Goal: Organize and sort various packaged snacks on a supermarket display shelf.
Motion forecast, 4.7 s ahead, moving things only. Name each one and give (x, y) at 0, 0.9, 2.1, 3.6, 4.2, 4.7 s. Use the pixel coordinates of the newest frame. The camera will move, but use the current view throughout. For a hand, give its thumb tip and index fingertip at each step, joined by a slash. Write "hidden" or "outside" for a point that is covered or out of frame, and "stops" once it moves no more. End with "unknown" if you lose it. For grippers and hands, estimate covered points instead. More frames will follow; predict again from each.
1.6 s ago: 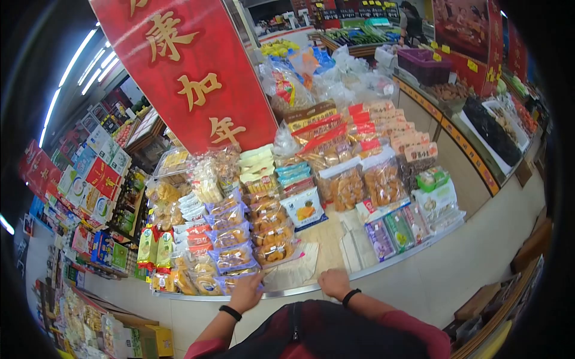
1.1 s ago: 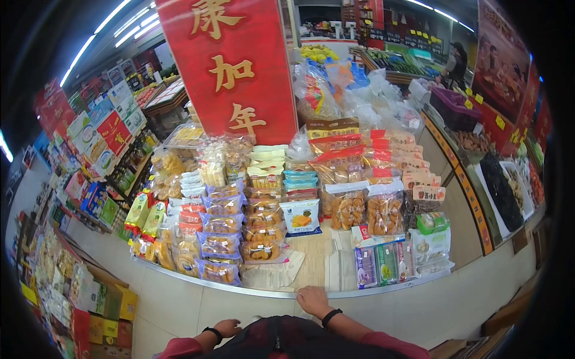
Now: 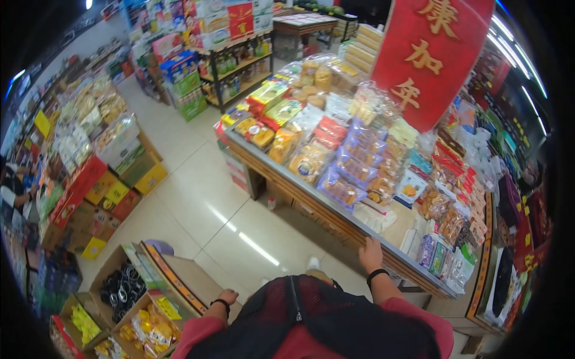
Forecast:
left hand: (238, 292)/(234, 293) (213, 254)/(211, 258) (152, 184)/(150, 187) (207, 83)/(207, 85) (233, 72)/(233, 75) (269, 61)/(267, 65)
right hand: (361, 247)/(368, 238) (272, 174)/(272, 164) (194, 121)/(199, 120) (232, 61)/(237, 64) (271, 52)/(275, 55) (290, 62)/(298, 60)

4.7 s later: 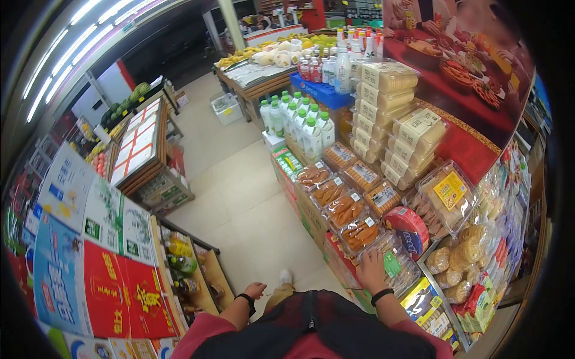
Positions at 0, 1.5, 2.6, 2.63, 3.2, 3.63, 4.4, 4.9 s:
clear box of dried sweet potato strips: (329, 192) (329, 192) (329, 192) (329, 192) (328, 180) (351, 184) (369, 247) (365, 247)
left hand: (265, 283)/(265, 285) (321, 201)/(316, 206) (323, 194)/(319, 193) (323, 194)/(320, 192) (314, 181)/(314, 179) (332, 179)/(338, 178) (338, 208)/(344, 206) (336, 197)/(338, 196)
right hand: (360, 266)/(367, 250) (364, 253)/(371, 244) (352, 238)/(362, 234) (351, 237)/(361, 234) (347, 228)/(355, 224) (361, 200)/(361, 199) (377, 253)/(378, 248) (375, 254)/(376, 248)

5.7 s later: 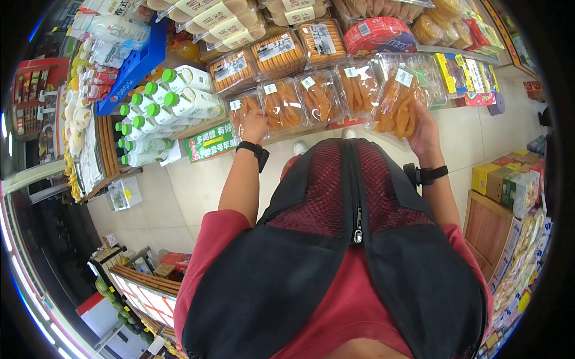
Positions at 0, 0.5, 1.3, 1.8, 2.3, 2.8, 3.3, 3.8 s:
clear box of dried sweet potato strips: (397, 103) (398, 103) (360, 96) (310, 98) (317, 96) stops
left hand: (266, 116)/(266, 113) (268, 114)/(264, 109) (350, 108)/(352, 103) (306, 108)/(304, 106) (312, 103)/(310, 103) (307, 103)/(303, 110) (240, 119)/(227, 118) (246, 123)/(242, 126)
right hand: (419, 99)/(404, 93) (420, 100)/(407, 94) (381, 82)/(365, 80) (379, 99)/(372, 96) (386, 105)/(379, 105) (384, 106)/(378, 109) (384, 109)/(379, 113) (379, 110)/(374, 110)

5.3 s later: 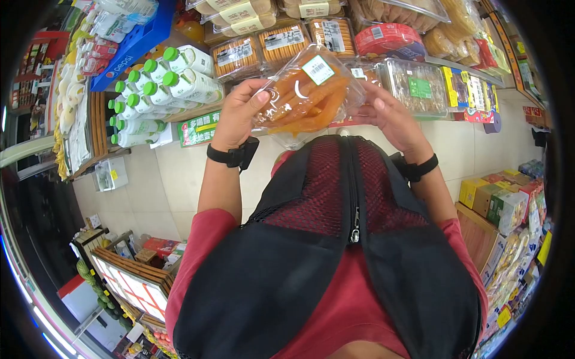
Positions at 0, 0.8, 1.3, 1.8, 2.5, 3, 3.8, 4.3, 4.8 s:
clear box of dried sweet potato strips: (305, 94) (322, 100) (322, 100) (322, 98) (320, 100) (319, 101) (240, 77) (241, 109) (245, 106)
left hand: (265, 90)/(270, 81) (286, 83)/(293, 78) (288, 88)/(293, 80) (290, 88)/(291, 78) (288, 92)/(292, 82) (287, 91)/(293, 84) (210, 89)/(217, 82) (220, 119)/(224, 116) (229, 114)/(230, 112)
right hand: (377, 97)/(358, 82) (363, 97)/(350, 82) (362, 96)/(349, 79) (361, 93)/(348, 79) (361, 96)/(346, 80) (359, 96)/(346, 80) (366, 90)/(355, 77) (364, 91)/(353, 82) (376, 95)/(365, 86)

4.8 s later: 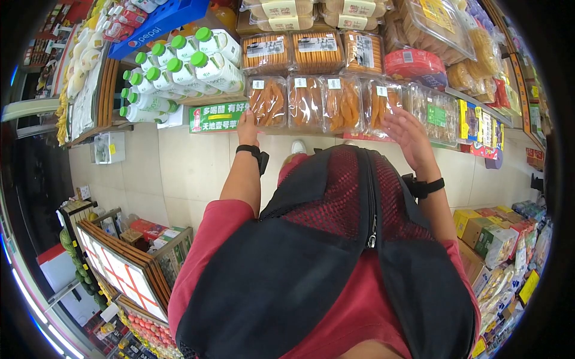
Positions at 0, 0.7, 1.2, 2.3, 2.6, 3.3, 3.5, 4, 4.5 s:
left hand: (250, 108)/(250, 105) (250, 112)/(241, 108) (298, 123)/(290, 125) (293, 120)/(295, 122) (293, 120)/(296, 122) (326, 113)/(319, 114) (334, 115)/(325, 113) (328, 111)/(324, 113) (326, 107)/(325, 104)

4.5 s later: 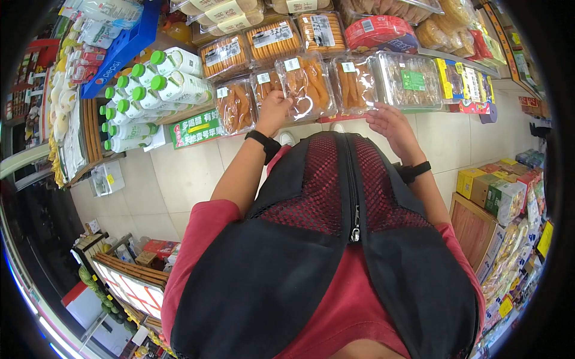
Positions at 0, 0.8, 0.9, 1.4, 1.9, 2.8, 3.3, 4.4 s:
clear box of dried sweet potato strips: (306, 87) (365, 92) (372, 91) (377, 95) (376, 96) (372, 94) (357, 91) (337, 86)
left hand: (291, 97)/(291, 94) (333, 101)/(333, 102) (320, 103)/(321, 105) (292, 118)/(291, 117) (292, 120)/(290, 118) (294, 120)/(293, 118) (341, 99)/(341, 91) (329, 94)/(329, 77)
right hand: (382, 108)/(374, 102) (384, 92)/(374, 85) (391, 92)/(380, 86) (395, 95)/(384, 90) (393, 98)/(386, 90) (390, 97)/(385, 88) (375, 94)/(365, 78) (363, 99)/(355, 77)

